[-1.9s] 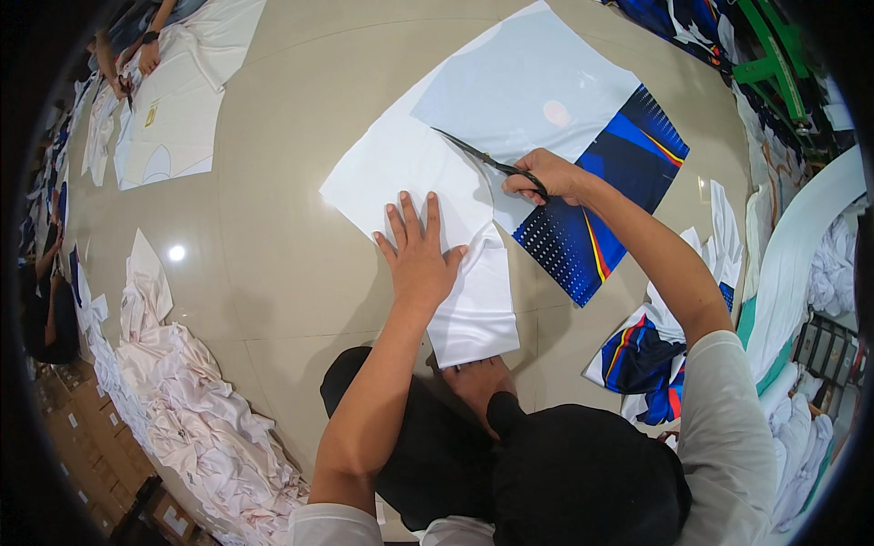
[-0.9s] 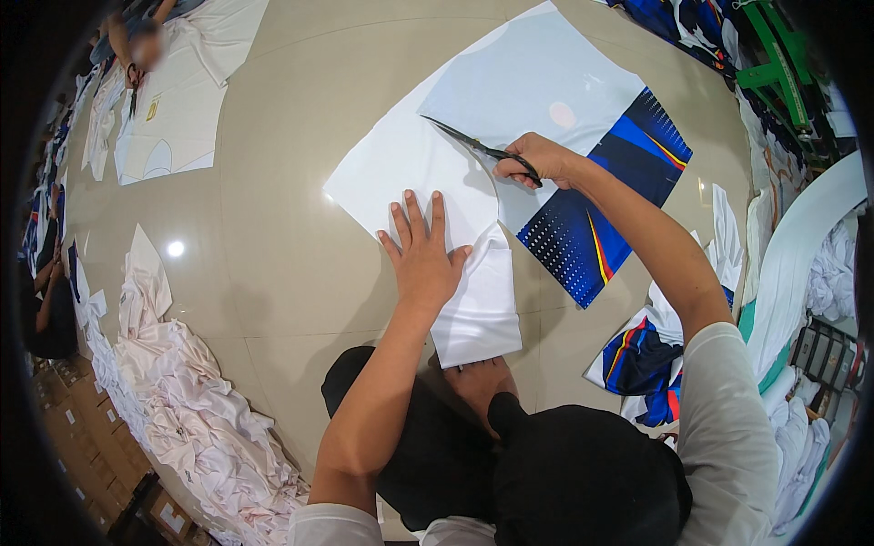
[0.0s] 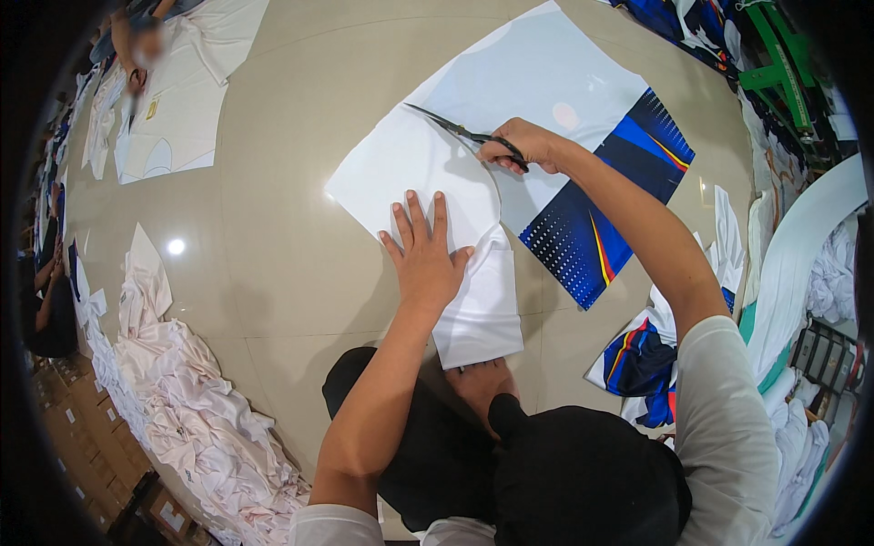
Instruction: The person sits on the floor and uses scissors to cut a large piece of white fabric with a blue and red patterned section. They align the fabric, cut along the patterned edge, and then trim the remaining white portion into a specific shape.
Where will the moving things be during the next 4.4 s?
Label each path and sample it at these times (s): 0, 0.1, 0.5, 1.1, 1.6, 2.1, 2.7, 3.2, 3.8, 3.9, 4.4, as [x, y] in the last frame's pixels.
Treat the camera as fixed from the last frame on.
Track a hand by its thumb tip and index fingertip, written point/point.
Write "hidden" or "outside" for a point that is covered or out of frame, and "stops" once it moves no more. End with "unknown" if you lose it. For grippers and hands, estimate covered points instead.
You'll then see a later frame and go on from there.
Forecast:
black scissors: [468, 134] [471, 135] [460, 127] [492, 145] [563, 309] [557, 337] [522, 364] [571, 424] [569, 433] [569, 434] [567, 441]
white and blue patterned jersey panel: [569, 143] [569, 143] [569, 143] [569, 143] [569, 143] [569, 143] [569, 143] [569, 143] [562, 141] [557, 142] [408, 173]
white fabric offcut: [436, 220] [436, 220] [436, 220] [456, 244] [475, 293] [316, 380] [664, 422] [633, 450] [631, 466] stops
right hand: [481, 158]/[495, 163] [482, 158]/[496, 162] [466, 147]/[484, 154] [490, 170]/[508, 187] [553, 341]/[559, 347] [535, 358]/[542, 356] [537, 409]/[541, 397] [568, 434]/[569, 441] [567, 442]/[573, 442] [560, 448]/[565, 444] [567, 452]/[576, 443]

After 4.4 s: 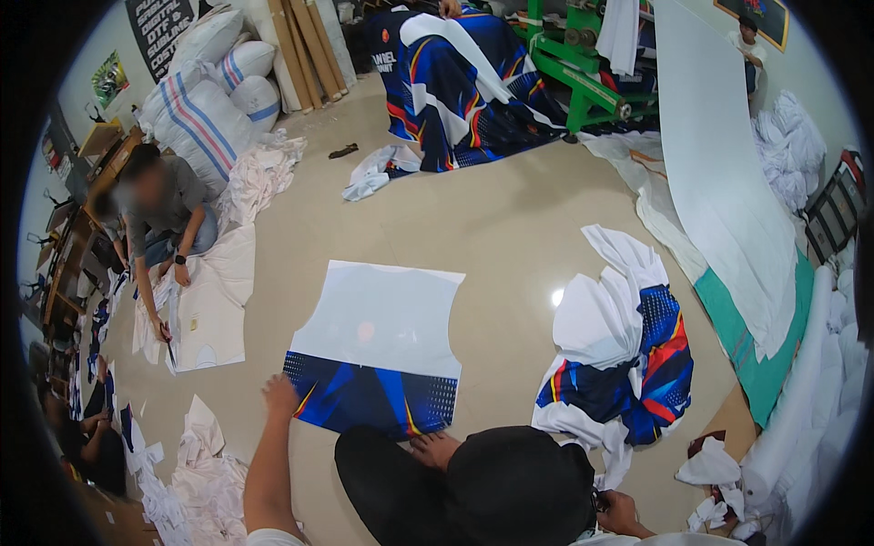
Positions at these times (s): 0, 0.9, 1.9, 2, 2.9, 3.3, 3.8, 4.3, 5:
black scissors: [598, 505] [525, 428] hidden hidden hidden hidden [498, 432] stops
white and blue patterned jersey panel: [374, 352] [369, 350] [288, 433] [281, 443] [380, 353] [392, 360] [387, 361] [394, 380] [358, 335]
left hand: [303, 391]/[294, 377] [395, 389]/[389, 385] [150, 447]/[137, 446] [120, 434]/[112, 428] [210, 450]/[194, 431] [287, 453]/[282, 443] [291, 424]/[269, 432] [274, 431]/[282, 421] [211, 429]/[204, 419]
right hand: [592, 511]/[600, 500] [535, 456]/[549, 446] [416, 384]/[404, 369] [434, 382]/[425, 374] [531, 301]/[536, 297] [516, 368]/[508, 360] [484, 335]/[500, 325] [493, 334]/[487, 332] [481, 304]/[486, 286]

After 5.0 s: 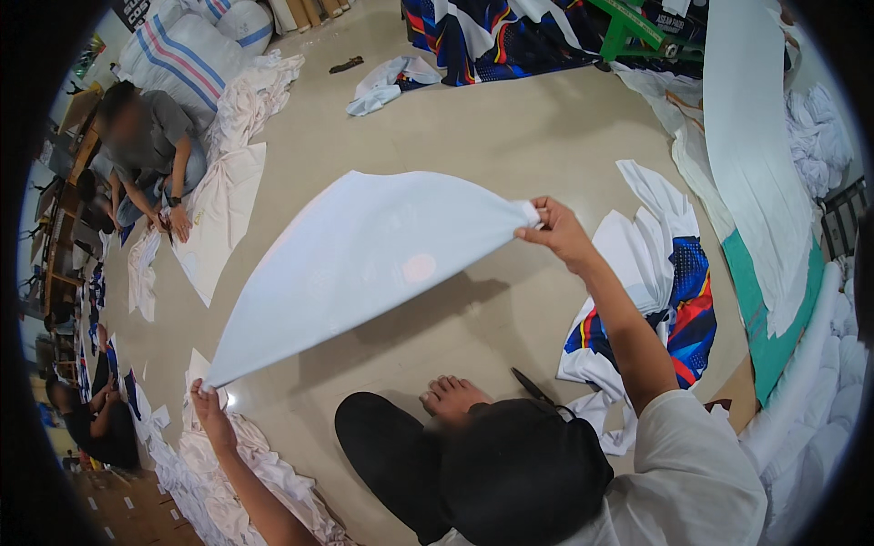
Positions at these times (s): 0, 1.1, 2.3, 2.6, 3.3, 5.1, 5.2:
white and blue patterned jersey panel: [369, 266] [382, 325] [380, 339] [388, 341] [389, 339] [400, 342] [402, 343]
left hand: [211, 388]/[203, 378] [274, 427]/[276, 425] [285, 437]/[277, 442] [294, 437]/[287, 442] [288, 445]/[289, 447] [299, 381]/[288, 371] [313, 371]/[303, 360]
right hand: [517, 234]/[521, 213] [512, 298]/[518, 292] [494, 293]/[505, 291] [506, 295]/[516, 295] [506, 296]/[517, 298] [504, 327]/[513, 317] [505, 327]/[513, 317]

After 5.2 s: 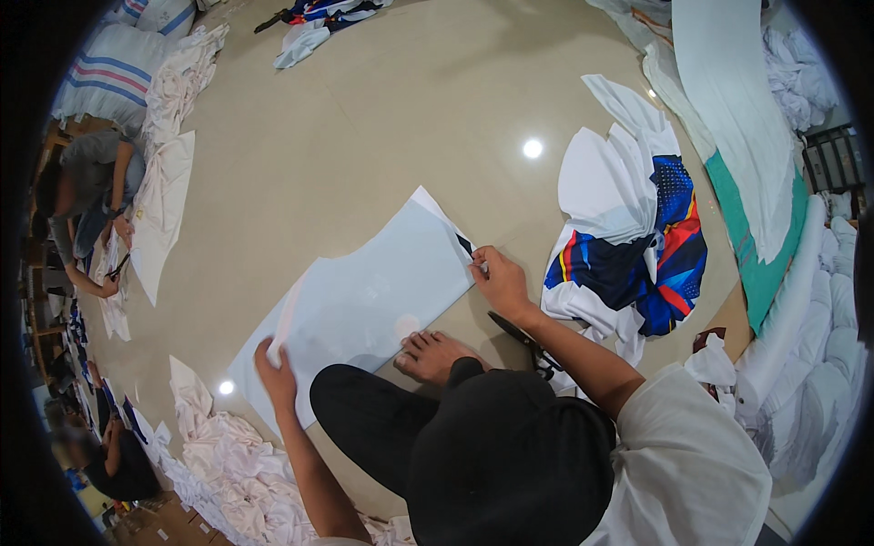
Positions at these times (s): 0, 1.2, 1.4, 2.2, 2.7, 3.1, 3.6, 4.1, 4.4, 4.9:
left hand: [280, 352]/[268, 343] [457, 293]/[443, 276] [456, 291]/[427, 254] [344, 321]/[311, 329] [319, 285]/[306, 275] [316, 290]/[311, 289] [315, 313]/[311, 305] [323, 326]/[324, 317] [324, 335]/[324, 326] [328, 344]/[327, 338]
right hand: [470, 267]/[478, 255] [483, 268]/[487, 257] [484, 267]/[486, 255] [459, 264]/[456, 232] [443, 206]/[437, 185] [443, 202]/[446, 195] [454, 216]/[449, 205] [422, 211]/[418, 201] [427, 215]/[425, 210] [456, 240]/[448, 241]

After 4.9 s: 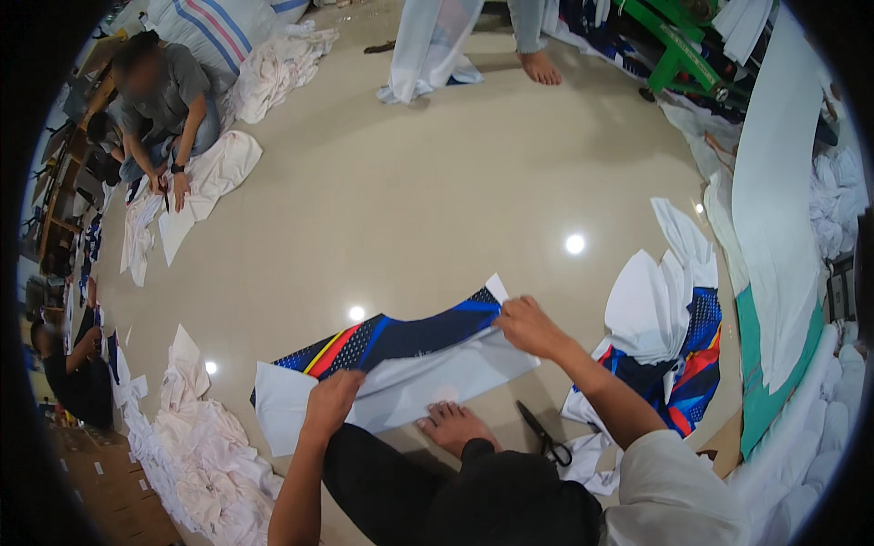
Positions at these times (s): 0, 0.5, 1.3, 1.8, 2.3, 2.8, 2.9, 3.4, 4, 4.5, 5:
white and blue patterned jersey panel: [399, 369] [405, 367] [402, 362] [401, 362] [403, 361] [406, 360] [406, 359] [411, 354] [371, 343] [372, 349] [361, 348]
left hand: [360, 384]/[360, 378] [366, 349]/[361, 344] [367, 323]/[360, 324] [365, 320]/[357, 322] [366, 322]/[356, 320] [406, 340]/[380, 310] [404, 339]/[379, 309] [399, 339]/[376, 309] [357, 327]/[335, 303] [424, 315]/[409, 285] [439, 310]/[420, 283]
right hand: [508, 327]/[500, 325] [506, 310]/[516, 309] [503, 292]/[511, 293] [502, 289]/[511, 291] [501, 289]/[511, 291] [501, 287]/[510, 290] [500, 288]/[509, 290] [488, 305]/[499, 288] [428, 326]/[441, 288] [437, 322]/[450, 284] [448, 304]/[456, 272]

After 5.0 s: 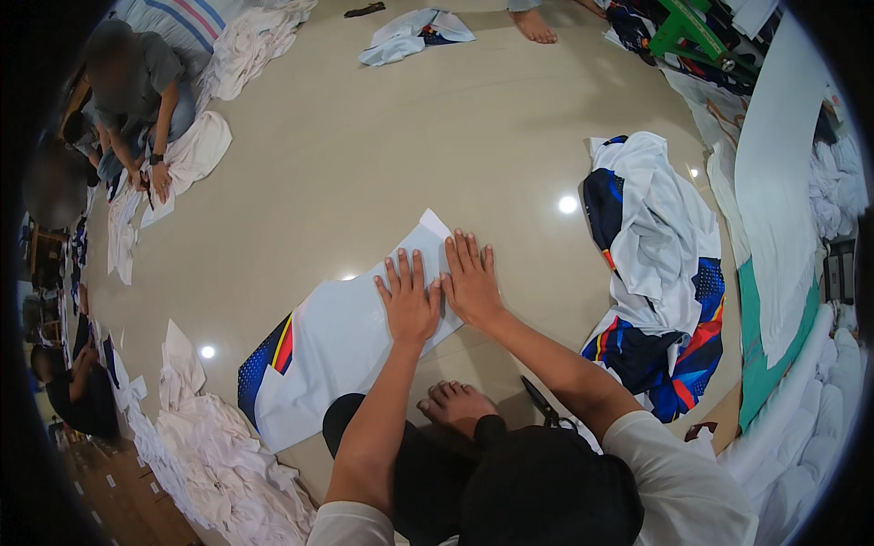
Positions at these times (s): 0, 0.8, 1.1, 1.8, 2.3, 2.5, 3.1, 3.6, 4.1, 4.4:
black scissors: [546, 408] [546, 408] [545, 406] [551, 410] [551, 411] [552, 412] [568, 389] [541, 360] stops
left hand: [435, 282]/[414, 253] [452, 290]/[423, 261] [470, 296]/[444, 264] [470, 293]/[441, 262] [434, 282]/[400, 259] [435, 281]/[401, 258] [447, 288]/[414, 262] [443, 286]/[413, 259] unknown
right hand: [444, 275]/[452, 241] [532, 282]/[533, 271] [555, 429]/[561, 420] [572, 446]/[574, 432] [567, 441]/[576, 423] [569, 440]/[574, 425] [560, 425]/[568, 424] [541, 380]/[551, 391] stops

